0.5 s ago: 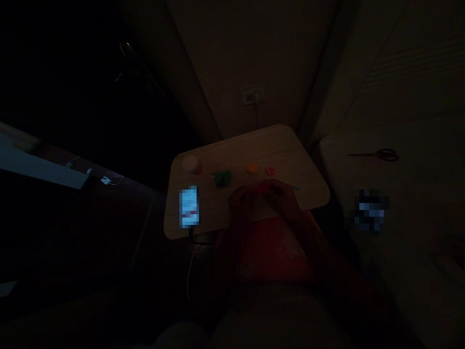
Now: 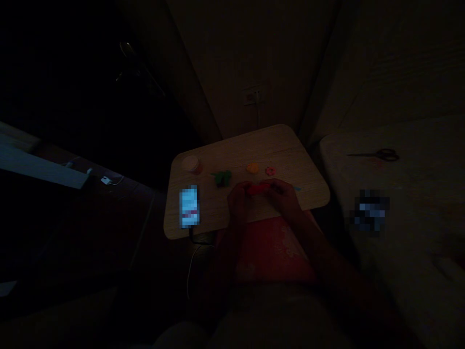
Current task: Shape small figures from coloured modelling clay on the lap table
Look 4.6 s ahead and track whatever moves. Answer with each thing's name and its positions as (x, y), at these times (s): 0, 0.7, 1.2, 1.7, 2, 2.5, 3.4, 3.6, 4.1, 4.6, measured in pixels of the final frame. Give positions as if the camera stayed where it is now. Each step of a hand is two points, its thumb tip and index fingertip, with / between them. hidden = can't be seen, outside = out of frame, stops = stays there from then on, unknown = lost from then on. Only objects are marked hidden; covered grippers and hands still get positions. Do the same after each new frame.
left hand: (243, 188)/(251, 186) (254, 190)/(254, 193) (261, 192)/(259, 190) (256, 191)/(256, 191) (257, 191)/(256, 191) (258, 192)/(258, 193) (251, 197)/(256, 197) (253, 198)/(255, 198) (257, 197)/(257, 192) (267, 196)/(270, 189)
right hand: (263, 190)/(261, 186) (261, 191)/(262, 190) (265, 185)/(265, 192) (259, 195)/(258, 189) (260, 193)/(258, 191) (262, 188)/(262, 192) (262, 188)/(261, 185) (262, 190)/(262, 186) (261, 192)/(263, 194) (264, 190)/(264, 201)

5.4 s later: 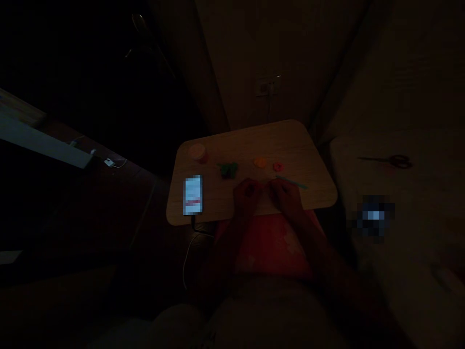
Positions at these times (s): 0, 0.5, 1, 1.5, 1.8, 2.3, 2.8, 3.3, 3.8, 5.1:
red modelling clay lump: (251, 188) (254, 185) (251, 188) (253, 185) (250, 188) (253, 187) (262, 183) hidden hidden (232, 189)
left hand: (262, 184)/(258, 191) (258, 179)/(260, 178) (263, 186)/(259, 188) (257, 178)/(257, 175) (263, 184)/(258, 186) (262, 183)/(261, 181) (267, 180)/(269, 181) (275, 183)/(274, 174) (261, 193)/(265, 188) (273, 184)/(276, 178)
right hand: (271, 181)/(266, 190) (270, 180)/(267, 190) (270, 179)/(271, 192) (271, 180)/(270, 188) (271, 182)/(268, 183) (273, 182)/(269, 182) (294, 178)/(289, 178) (274, 188)/(268, 180) (274, 185)/(268, 181) (269, 182)/(266, 183)

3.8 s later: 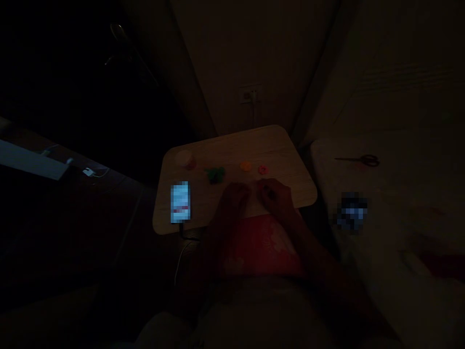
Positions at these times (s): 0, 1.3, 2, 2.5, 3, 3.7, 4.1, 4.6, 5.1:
left hand: (249, 196)/(253, 192) (260, 188)/(263, 182) (258, 189)/(261, 185) (256, 189)/(256, 189) (254, 187)/(252, 186) (255, 189)/(255, 189) (252, 187)/(251, 189) (254, 189)/(253, 189) (254, 191)/(251, 194)

